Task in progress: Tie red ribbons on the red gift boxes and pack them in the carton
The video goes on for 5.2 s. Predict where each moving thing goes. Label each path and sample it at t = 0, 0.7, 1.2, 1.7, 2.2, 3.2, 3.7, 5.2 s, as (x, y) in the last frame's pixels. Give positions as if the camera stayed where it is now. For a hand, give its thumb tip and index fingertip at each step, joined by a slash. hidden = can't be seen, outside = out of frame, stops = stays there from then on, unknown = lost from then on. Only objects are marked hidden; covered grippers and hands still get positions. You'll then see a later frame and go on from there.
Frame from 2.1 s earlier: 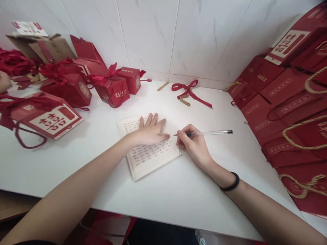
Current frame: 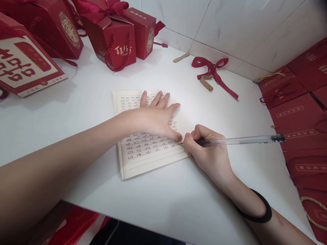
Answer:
clear pen with black grip: (234, 141) (235, 140) (239, 141) (238, 140) (237, 140) (241, 140) (242, 140) (221, 132)
right hand: (187, 136)/(202, 148) (188, 136)/(201, 148) (191, 133)/(205, 147) (191, 133)/(203, 148) (189, 133)/(202, 147) (189, 134)/(203, 146) (189, 134)/(203, 146) (207, 112)/(204, 113)

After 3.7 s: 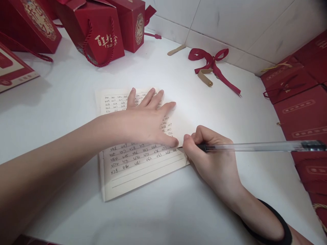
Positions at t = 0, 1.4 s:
clear pen with black grip: (252, 147) (223, 134)
left hand: (174, 138)/(174, 106) (170, 153)/(169, 106)
right hand: (187, 138)/(204, 154) (208, 112)/(204, 113)

